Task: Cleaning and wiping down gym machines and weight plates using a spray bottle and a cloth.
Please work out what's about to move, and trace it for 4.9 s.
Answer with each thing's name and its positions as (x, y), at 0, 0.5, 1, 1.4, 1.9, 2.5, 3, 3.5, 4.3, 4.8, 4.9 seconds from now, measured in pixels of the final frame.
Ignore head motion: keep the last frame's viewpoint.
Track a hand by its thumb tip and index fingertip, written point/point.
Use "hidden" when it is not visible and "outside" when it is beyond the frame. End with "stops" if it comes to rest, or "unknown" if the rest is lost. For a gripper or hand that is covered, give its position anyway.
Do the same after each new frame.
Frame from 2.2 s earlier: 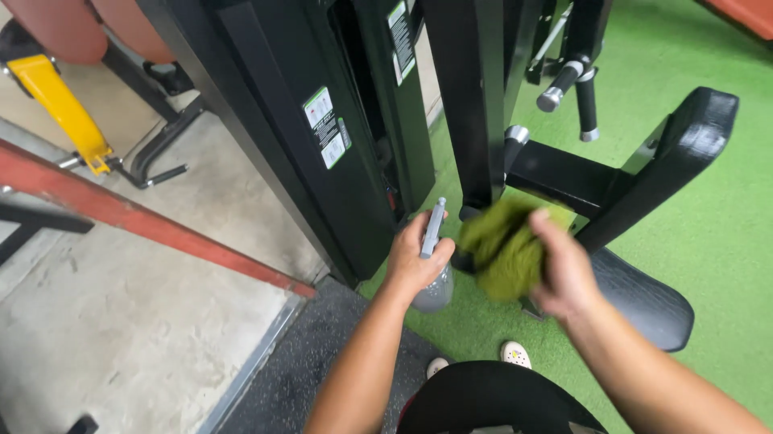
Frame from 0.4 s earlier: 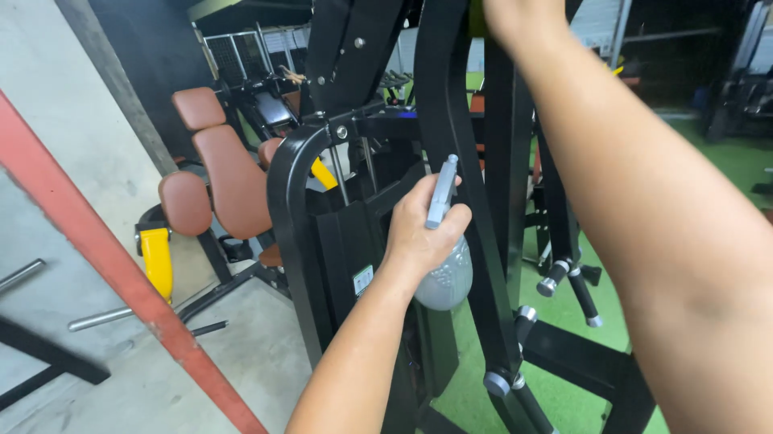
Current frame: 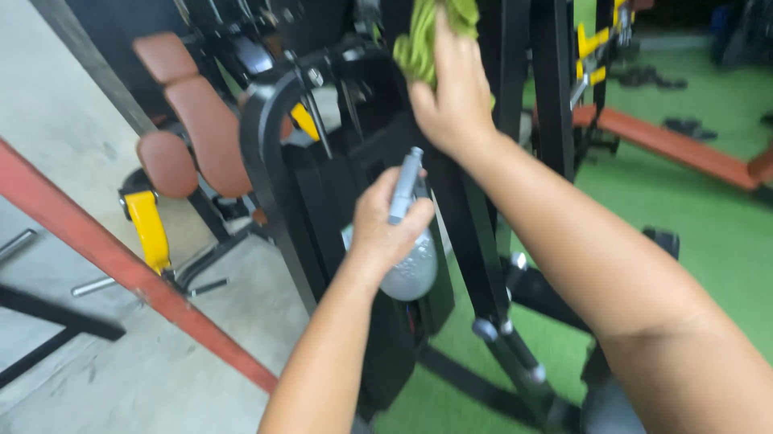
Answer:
grey translucent spray bottle: (408, 247) (437, 298) (459, 312) (454, 308) (427, 301) (489, 263) (546, 173) (523, 127) (545, 187) (564, 300) (559, 314)
olive green cloth: (425, 42) (498, 267) (495, 273) (487, 218) (488, 138) (490, 13) outside outside (516, 151) (507, 159) (504, 185)
left hand: (424, 202)/(419, 174) (450, 258)/(443, 233) (470, 270)/(459, 245) (470, 265)/(461, 242) (449, 255)/(446, 230) (511, 211)/(505, 182) (568, 110)/(547, 92) (541, 50)/(521, 38) (552, 125)/(538, 107) (563, 261)/(550, 238) (560, 274)/(548, 252)
right hand: (422, 69)/(439, 15) (480, 283)/(494, 253) (499, 234)/(475, 244) (490, 174)/(466, 191) unknown

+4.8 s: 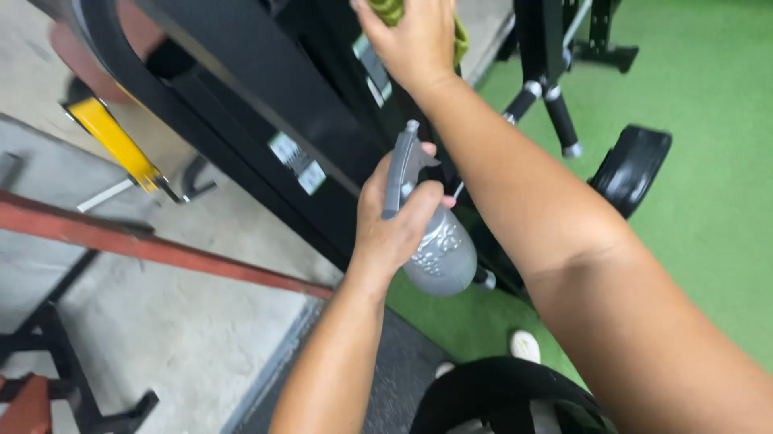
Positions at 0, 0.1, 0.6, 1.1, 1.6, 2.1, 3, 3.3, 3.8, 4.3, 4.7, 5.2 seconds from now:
grey translucent spray bottle: (432, 236) (433, 250) (422, 291) (358, 300) (287, 279) (254, 218) (240, 188) (240, 190) (270, 219) (299, 236) (324, 252) (352, 267)
olive green cloth: (417, 17) (414, 60) (451, 126) (404, 119) (311, 212) (233, 102) (309, 113) (263, 89) (345, 179) (356, 190) (372, 204) (385, 226)
left hand: (435, 188)/(430, 153) (438, 202)/(433, 170) (432, 246)/(431, 219) (362, 257)/(365, 236) (278, 241)/(277, 227) (243, 187)/(239, 175) (244, 154)/(248, 142) (244, 162)/(247, 149) (280, 203)/(287, 190) (307, 221)/(316, 212) (331, 240)/(337, 232) (355, 258)/(358, 250)
right hand: (364, 31)/(392, 5) (380, 69)/(419, 29) (419, 144)/(467, 103) (449, 90)/(459, 77) (308, 188)/(317, 177) (224, 76)/(234, 56) (301, 110)/(306, 113) (264, 75)/(277, 63) (340, 177)/(339, 178) (349, 190)/(359, 186) (362, 208)/(370, 205) (374, 234)/(382, 229)

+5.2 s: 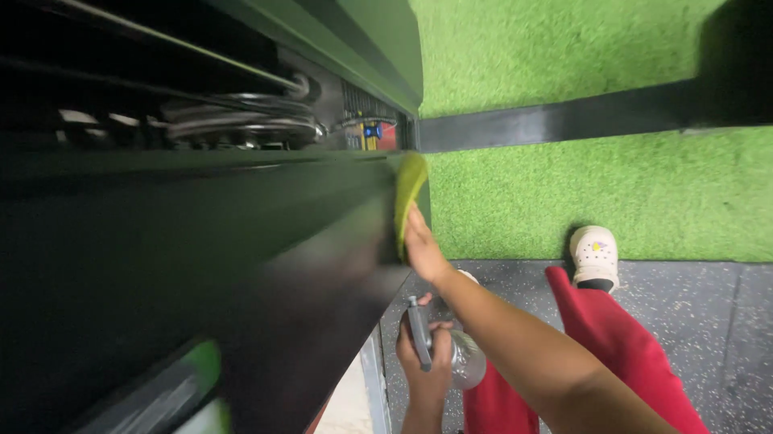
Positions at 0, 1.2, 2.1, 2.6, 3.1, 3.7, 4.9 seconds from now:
grey translucent spray bottle: (457, 354) (472, 284) outside outside hidden hidden hidden
olive green cloth: (408, 193) (421, 168) (336, 172) hidden hidden hidden hidden
left hand: (441, 329)/(426, 300) (461, 263)/(450, 245) outside/(421, 414) unknown
right hand: (406, 225)/(404, 201) (418, 180)/(418, 174) (330, 209)/(319, 172) unknown

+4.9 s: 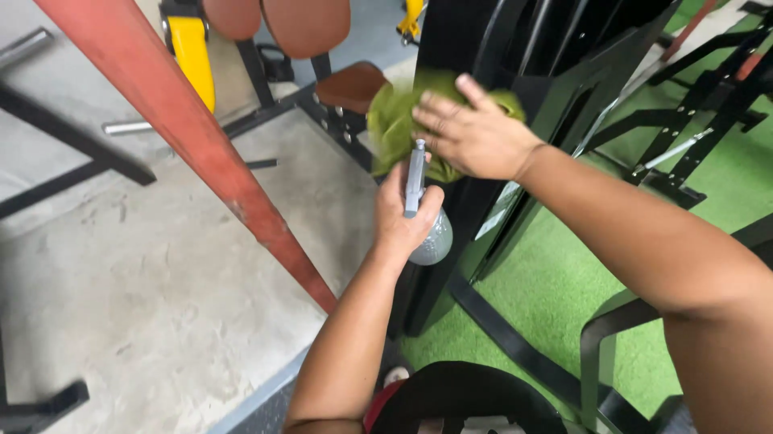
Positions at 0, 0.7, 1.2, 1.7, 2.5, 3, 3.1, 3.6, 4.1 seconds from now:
grey translucent spray bottle: (429, 229) (422, 192) (430, 198) (427, 282) outside outside outside outside outside
olive green cloth: (417, 123) outside (473, 108) (467, 198) outside outside outside outside outside
left hand: (433, 189)/(425, 157) (432, 149)/(434, 117) (446, 162)/(450, 132) (456, 268)/(472, 253) outside outside outside outside outside
right hand: (454, 146)/(443, 133) outside unknown

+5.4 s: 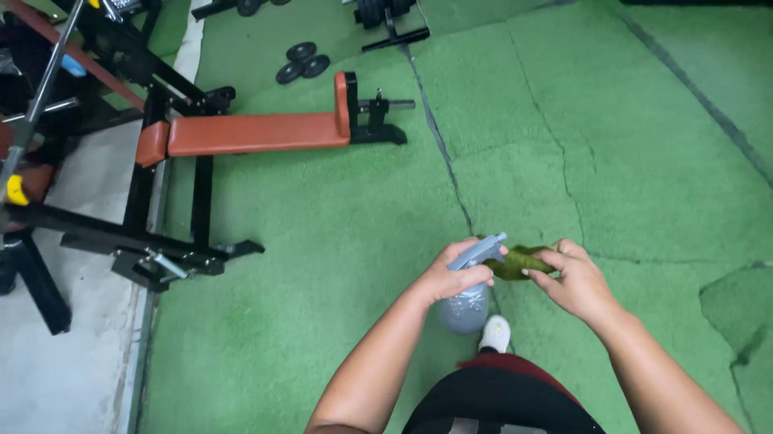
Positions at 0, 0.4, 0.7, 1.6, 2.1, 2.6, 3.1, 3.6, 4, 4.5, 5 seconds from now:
grey translucent spray bottle: (465, 298) (485, 180) (458, 112) outside outside outside outside outside outside outside outside
olive green cloth: (517, 262) (513, 168) (506, 107) outside outside outside outside outside outside outside outside
left hand: (488, 273)/(502, 252) (507, 153)/(515, 140) (476, 87)/(483, 77) outside outside outside outside outside outside outside outside
right hand: (530, 277)/(529, 250) (522, 164)/(517, 148) (503, 90)/(505, 92) outside outside outside outside outside outside outside outside

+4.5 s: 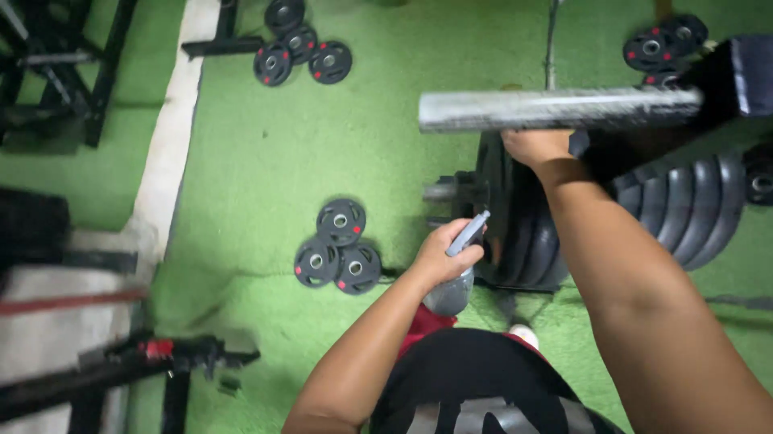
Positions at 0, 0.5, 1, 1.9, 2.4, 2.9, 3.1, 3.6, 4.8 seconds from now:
grey translucent spray bottle: (451, 282) (428, 252) (408, 314) (365, 273) (347, 194) (383, 95) (398, 85) (457, 65) hidden
olive green cloth: (536, 215) (525, 201) (554, 173) (508, 142) (494, 174) (502, 93) (509, 91) (554, 144) (541, 230)
left hand: (480, 250)/(480, 227) (461, 230)/(461, 219) (440, 294)/(448, 272) (393, 247)/(402, 225) (374, 167)/(384, 152) (416, 76)/(431, 60) (434, 70)/(452, 56) (489, 63)/(512, 62) unknown
right hand: (501, 121)/(505, 111) (507, 232)/(524, 205) (531, 211)/(549, 182) (481, 173)/(492, 142) (494, 171)/(523, 144) (485, 102)/(506, 87) (504, 106)/(519, 91) (537, 148)/(569, 150) (523, 230)/(538, 231)

